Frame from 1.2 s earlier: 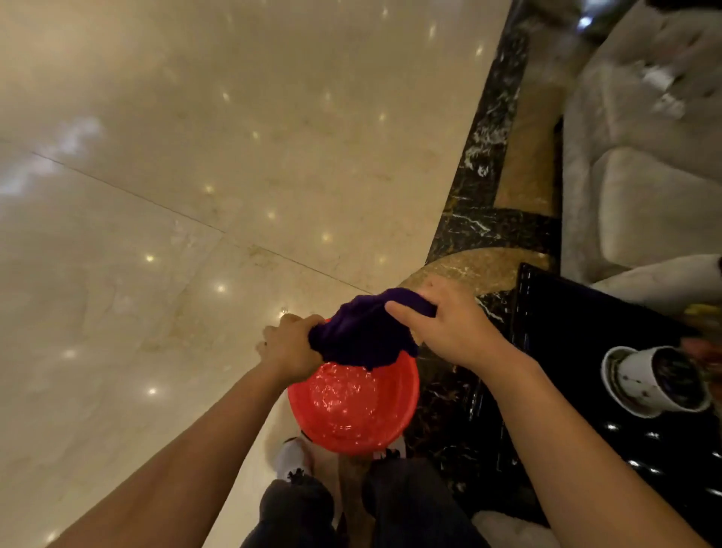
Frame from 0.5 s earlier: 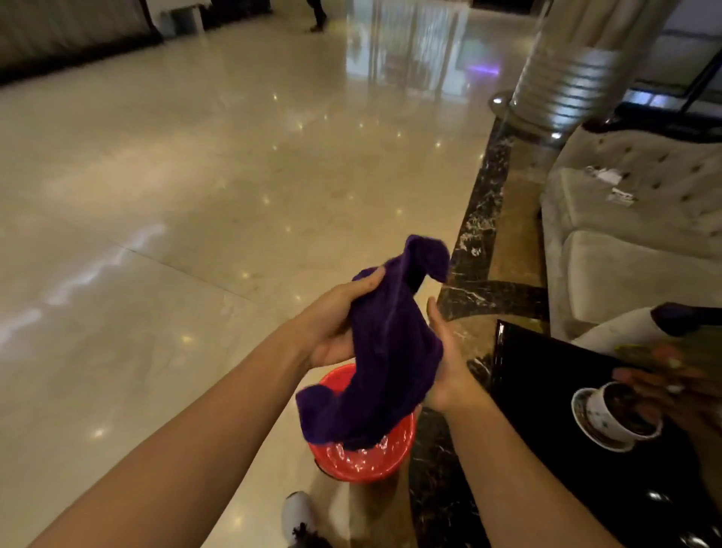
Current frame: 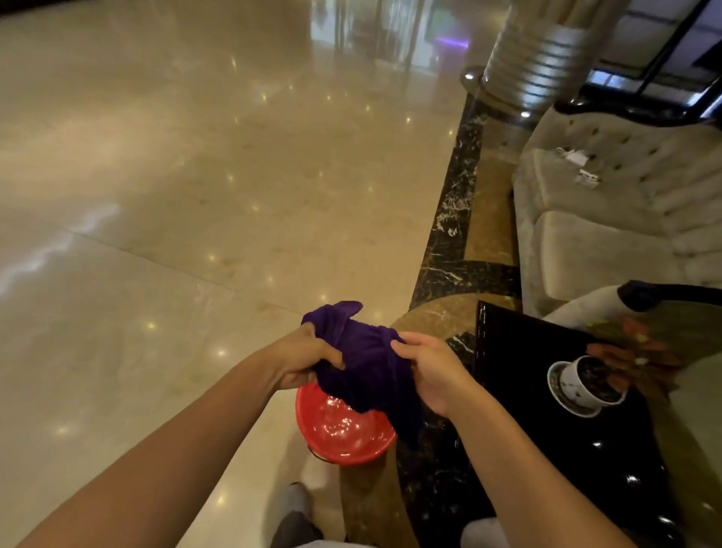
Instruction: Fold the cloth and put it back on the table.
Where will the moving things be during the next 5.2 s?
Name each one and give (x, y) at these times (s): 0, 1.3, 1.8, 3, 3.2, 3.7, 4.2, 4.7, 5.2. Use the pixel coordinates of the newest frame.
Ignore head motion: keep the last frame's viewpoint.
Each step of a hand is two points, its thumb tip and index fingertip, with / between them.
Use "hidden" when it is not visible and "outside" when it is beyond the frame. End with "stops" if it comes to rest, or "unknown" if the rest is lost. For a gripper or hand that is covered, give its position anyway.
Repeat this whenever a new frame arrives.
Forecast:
purple cloth: (367, 364) (364, 344) (354, 325) (363, 249) (376, 293) (354, 357) (357, 278) (356, 313) (376, 311)
left hand: (343, 371)/(348, 340) (323, 296)/(319, 295) (309, 270)/(301, 266) (269, 169)/(279, 176) (328, 257)/(349, 289) (296, 333)/(308, 319) (285, 234)/(291, 226) (319, 284)/(330, 257) (355, 296)/(345, 289)
right hand: (390, 347)/(377, 338) (445, 329)/(438, 324) (421, 323)/(417, 314) (507, 207)/(483, 211) (440, 271)/(403, 289) (403, 358)/(403, 350) (433, 267)/(443, 263) (395, 294)/(394, 289) (394, 297)/(380, 291)

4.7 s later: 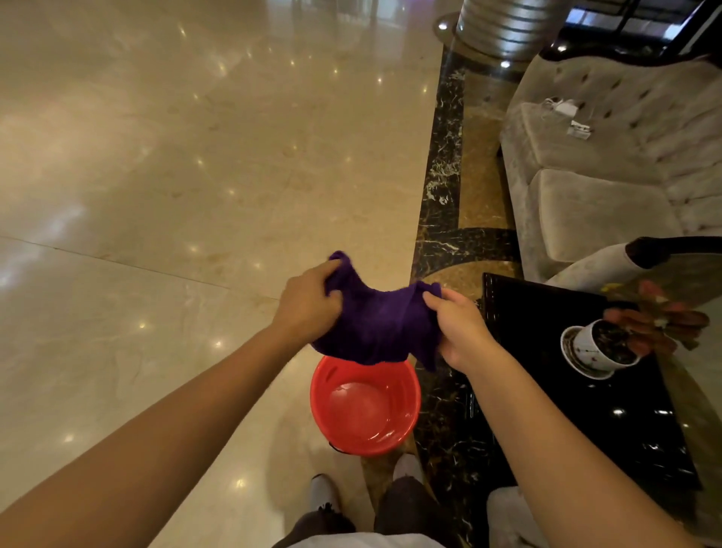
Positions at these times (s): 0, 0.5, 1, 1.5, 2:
purple cloth: (378, 320) (402, 317) (506, 349) (583, 426) (600, 435)
left hand: (334, 293)/(341, 260) (378, 304)/(361, 293) (504, 337)/(503, 337) (593, 386)/(586, 387) (602, 405)/(595, 392)
right hand: (419, 294)/(415, 287) (422, 300)/(404, 294) (527, 352)/(521, 339) (618, 428)/(612, 421) (622, 454)/(625, 454)

